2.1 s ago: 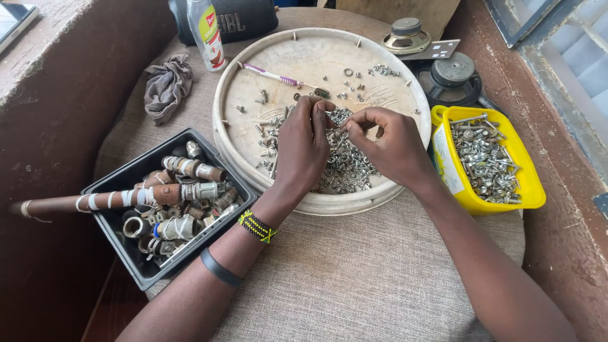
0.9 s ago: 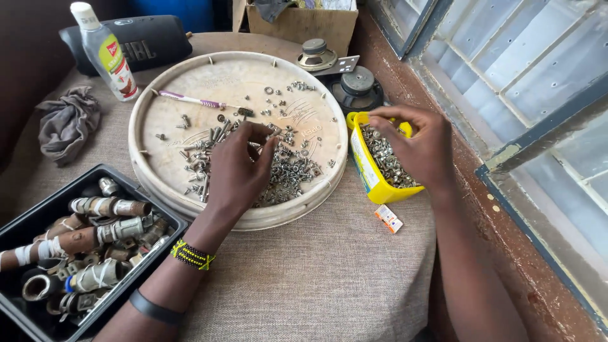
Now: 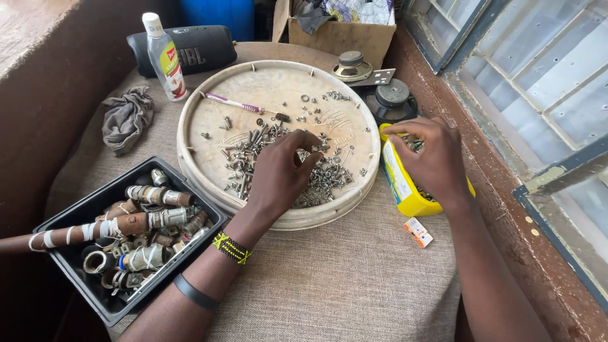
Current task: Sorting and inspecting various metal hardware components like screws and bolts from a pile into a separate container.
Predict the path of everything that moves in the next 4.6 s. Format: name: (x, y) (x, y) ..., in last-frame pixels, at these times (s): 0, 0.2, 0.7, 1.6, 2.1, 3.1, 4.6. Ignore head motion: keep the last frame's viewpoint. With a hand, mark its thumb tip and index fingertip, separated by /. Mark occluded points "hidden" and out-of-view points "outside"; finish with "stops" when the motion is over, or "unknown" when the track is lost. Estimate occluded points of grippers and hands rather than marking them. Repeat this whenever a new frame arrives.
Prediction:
short silver bolt: (318, 148) (330, 149) (400, 125) hidden hidden hidden hidden
left hand: (317, 155)/(318, 143) (323, 158)/(323, 143) (304, 155)/(308, 134) (308, 167)/(310, 166) (299, 146)/(306, 141) (319, 150)/(319, 145) (330, 155)/(330, 147)
right hand: (391, 139)/(383, 129) (345, 157)/(335, 140) (410, 135)/(408, 128) (326, 162)/(318, 158) (330, 154)/(323, 137) (416, 106)/(420, 107) (336, 159)/(335, 152)

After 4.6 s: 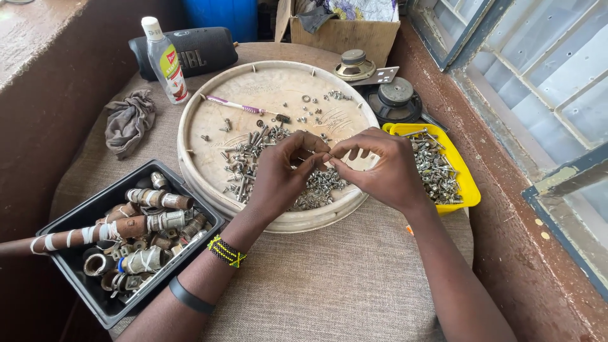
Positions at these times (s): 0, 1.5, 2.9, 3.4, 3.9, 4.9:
left hand: (328, 157)/(327, 149) (302, 167)/(314, 163) (304, 151)/(305, 147) (303, 155)/(306, 152) (297, 153)/(307, 149) (297, 159)/(304, 154)
right hand: (333, 161)/(332, 153) (339, 163)/(333, 162) (325, 133)/(318, 127) (322, 142)/(316, 137) (326, 153)/(316, 150) (307, 103)/(302, 93)

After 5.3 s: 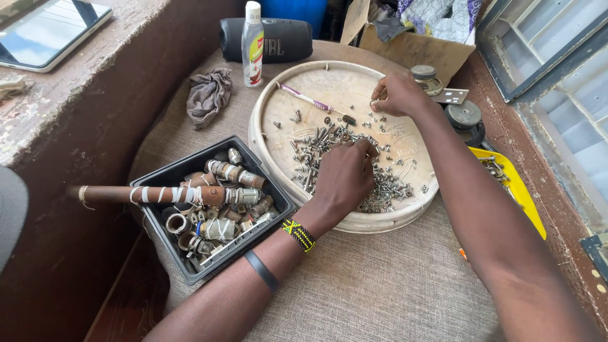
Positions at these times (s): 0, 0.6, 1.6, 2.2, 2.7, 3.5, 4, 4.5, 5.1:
thin metal screw: hidden hidden hidden (388, 164) (372, 155) (391, 163) (392, 165) (393, 167) (419, 167)
left hand: (366, 161)/(373, 157) (370, 149)/(376, 138) (386, 161)/(393, 150) (379, 155)/(388, 151) (378, 155)/(388, 144) (386, 154)/(396, 147) (385, 157)/(398, 152) (388, 156)/(398, 157) (396, 164)/(403, 149)
right hand: (375, 110)/(373, 100) (381, 108)/(379, 99) (403, 152)/(393, 144) (507, 181)/(503, 161) (390, 166)/(387, 161) (433, 178)/(426, 164) (398, 181)/(400, 171) (504, 174)/(512, 170) (412, 174)/(406, 154)

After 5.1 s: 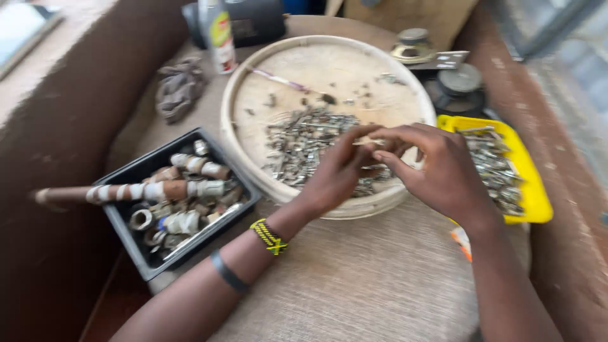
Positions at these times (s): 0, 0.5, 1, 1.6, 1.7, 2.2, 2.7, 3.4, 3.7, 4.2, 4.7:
thin metal screw: (395, 145) (420, 143) hidden hidden hidden hidden hidden hidden hidden hidden hidden
small silver fastener: hidden hidden hidden hidden hidden hidden hidden (363, 127) (369, 121) (500, 128) hidden
thin metal screw: hidden hidden hidden hidden hidden hidden hidden hidden hidden (349, 135) (368, 133)
left hand: (369, 144)/(379, 126) (377, 146)/(393, 126) (314, 108)/(326, 98) (336, 144)/(348, 153) (349, 154)/(353, 163) (347, 150)/(350, 162) (319, 122)/(322, 105) (363, 128)/(357, 119) (361, 131)/(357, 121) (366, 142)/(364, 135) (368, 144)/(365, 121)
right hand: (383, 154)/(374, 133) (425, 143)/(425, 138) (507, 144)/(508, 143) (327, 117)/(323, 113) (325, 118)/(323, 118) (305, 105)/(300, 103) (340, 99)/(333, 88) (371, 126)/(360, 105) (381, 122)/(371, 108) (501, 124)/(498, 111) (386, 145)/(375, 119)

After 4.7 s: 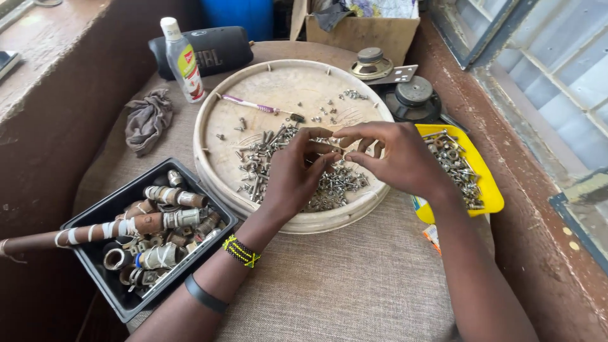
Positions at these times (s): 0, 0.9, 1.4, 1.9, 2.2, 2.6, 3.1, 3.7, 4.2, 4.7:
bunch of long bolts: hidden hidden hidden hidden hidden hidden hidden (269, 136) (295, 102) (335, 122)
left hand: (335, 156)/(330, 135) (310, 140)/(315, 136) (258, 144)/(272, 123) (312, 152)/(317, 159) (320, 160)/(323, 166) (328, 166)/(330, 175) (330, 168)/(333, 173) (328, 166)/(333, 174) (329, 164)/(334, 174) (289, 168)/(300, 148)
right hand: (351, 155)/(337, 133) (461, 128)/(463, 117) (344, 141)/(331, 131) (254, 142)/(248, 140) (274, 139)/(264, 137) (279, 140)/(266, 128) (263, 140)/(259, 133) (267, 143)/(266, 137) (290, 112)/(287, 101) (334, 119)/(324, 113)

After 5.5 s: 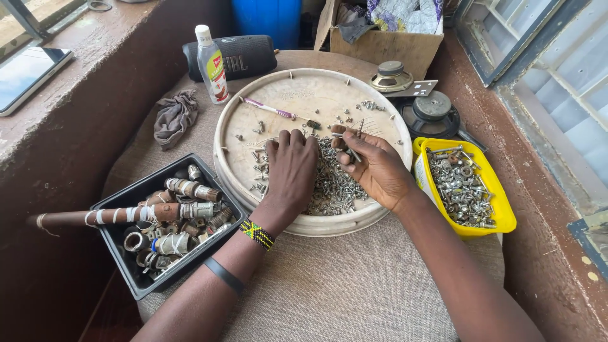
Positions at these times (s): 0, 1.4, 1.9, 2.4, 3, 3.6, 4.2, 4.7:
bunch of long bolts: (351, 143) (492, 169) (422, 156) (357, 145) (349, 151) (356, 146) hidden hidden
bunch of silver screws: hidden (337, 164) (332, 157) (323, 154) (323, 158) (324, 156) (326, 155) (331, 157)
left hand: (301, 163)/(309, 156) (336, 166)/(349, 152) (329, 163)/(341, 148) (340, 158)/(333, 143) (338, 162)/(338, 149) (337, 164)/(334, 153) (333, 164)/(334, 152) (340, 165)/(341, 156)
right hand: (346, 134)/(333, 130) (474, 171)/(476, 167) (434, 150)/(410, 150) (356, 136)/(343, 120) (345, 147)/(333, 130) (345, 154)/(335, 135) (479, 171)/(495, 140) (382, 169)/(380, 146)

